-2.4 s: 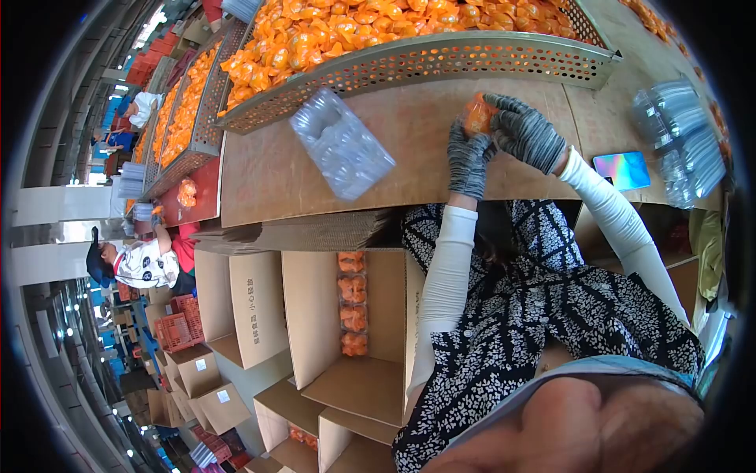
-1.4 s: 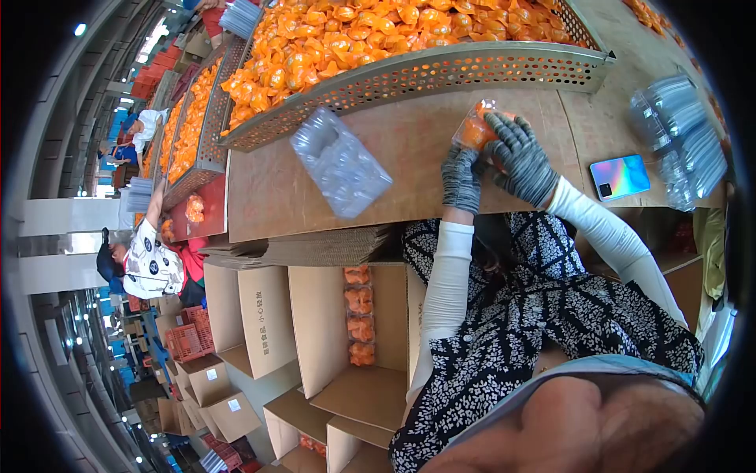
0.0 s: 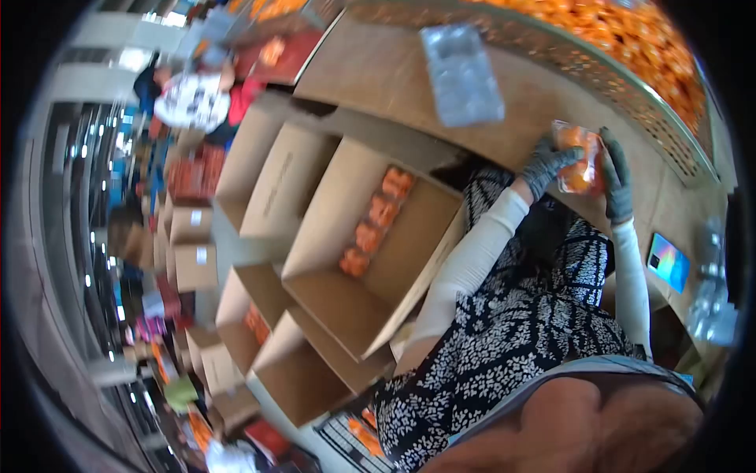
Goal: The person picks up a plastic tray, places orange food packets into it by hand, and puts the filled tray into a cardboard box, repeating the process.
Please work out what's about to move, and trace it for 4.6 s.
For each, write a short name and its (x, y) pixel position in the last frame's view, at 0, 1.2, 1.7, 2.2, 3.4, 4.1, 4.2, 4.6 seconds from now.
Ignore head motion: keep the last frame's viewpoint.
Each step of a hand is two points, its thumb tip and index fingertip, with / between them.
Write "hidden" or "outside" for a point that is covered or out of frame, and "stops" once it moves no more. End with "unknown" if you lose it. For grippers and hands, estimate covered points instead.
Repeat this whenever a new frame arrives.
clear plastic tray filled with orange packets: (579, 160) (433, 204) stops
small stack of open clear plastic trays: (462, 74) (462, 74) (462, 74) (474, 99) (519, 117) (495, 96) stops
clear plastic clamshell tray: hidden hidden hidden hidden (557, 72) (604, 133) (591, 127) (593, 126)
left hand: (580, 153)/(568, 137) (443, 214)/(438, 205) (408, 195)/(405, 190) (422, 153)/(425, 148) (518, 172)/(505, 157) (582, 157)/(585, 137) (582, 152)/(589, 133) (580, 144)/(588, 131)
right hand: (599, 160)/(601, 137) (555, 197)/(550, 187) (513, 154)/(510, 135) (515, 121)/(513, 85) (586, 126)/(583, 104) (613, 219)/(608, 199) (647, 167)/(639, 150) (653, 59)/(659, 46)

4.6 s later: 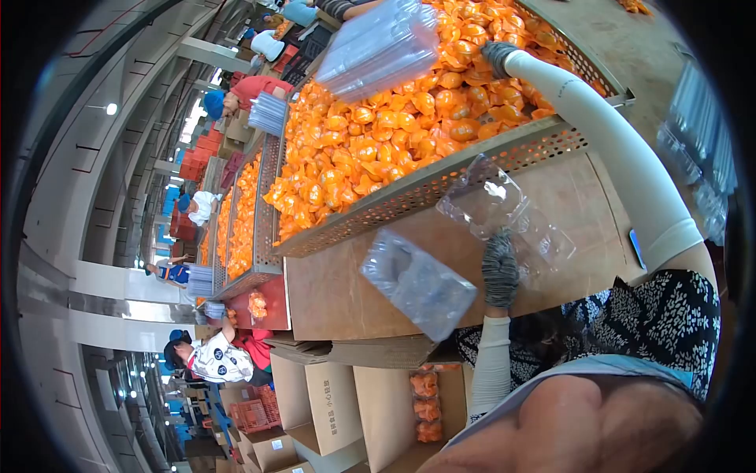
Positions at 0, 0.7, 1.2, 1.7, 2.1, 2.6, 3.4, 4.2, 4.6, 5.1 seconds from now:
clear plastic clamshell tray: (506, 220) (504, 216) (507, 223) (515, 243) (514, 244) (517, 248) (515, 253) (514, 250) (513, 243) (510, 244)
handful of orange food packets: hidden (513, 248) (513, 258) (526, 258) (523, 263) hidden hidden hidden hidden hidden
handful of orange food packets: hidden hidden hidden hidden hidden hidden (528, 238) (531, 254) (538, 250) (536, 248)
left hand: (508, 249)/(506, 230) (531, 259)/(509, 232) (534, 262)/(512, 232) (539, 258)/(526, 235) (541, 258)/(524, 252) (533, 253)/(529, 243) (527, 251)/(511, 230) (540, 263)/(519, 233) (539, 264)/(532, 242) (541, 263)/(529, 241)
right hand: (493, 72)/(483, 50) (533, 248)/(503, 244) (515, 254)/(507, 247) (531, 174)/(513, 167) (517, 70)/(532, 64) (506, 67)/(508, 54) (539, 254)/(521, 225) (544, 252)/(542, 241) (498, 79)/(512, 70) (498, 84)/(481, 55)

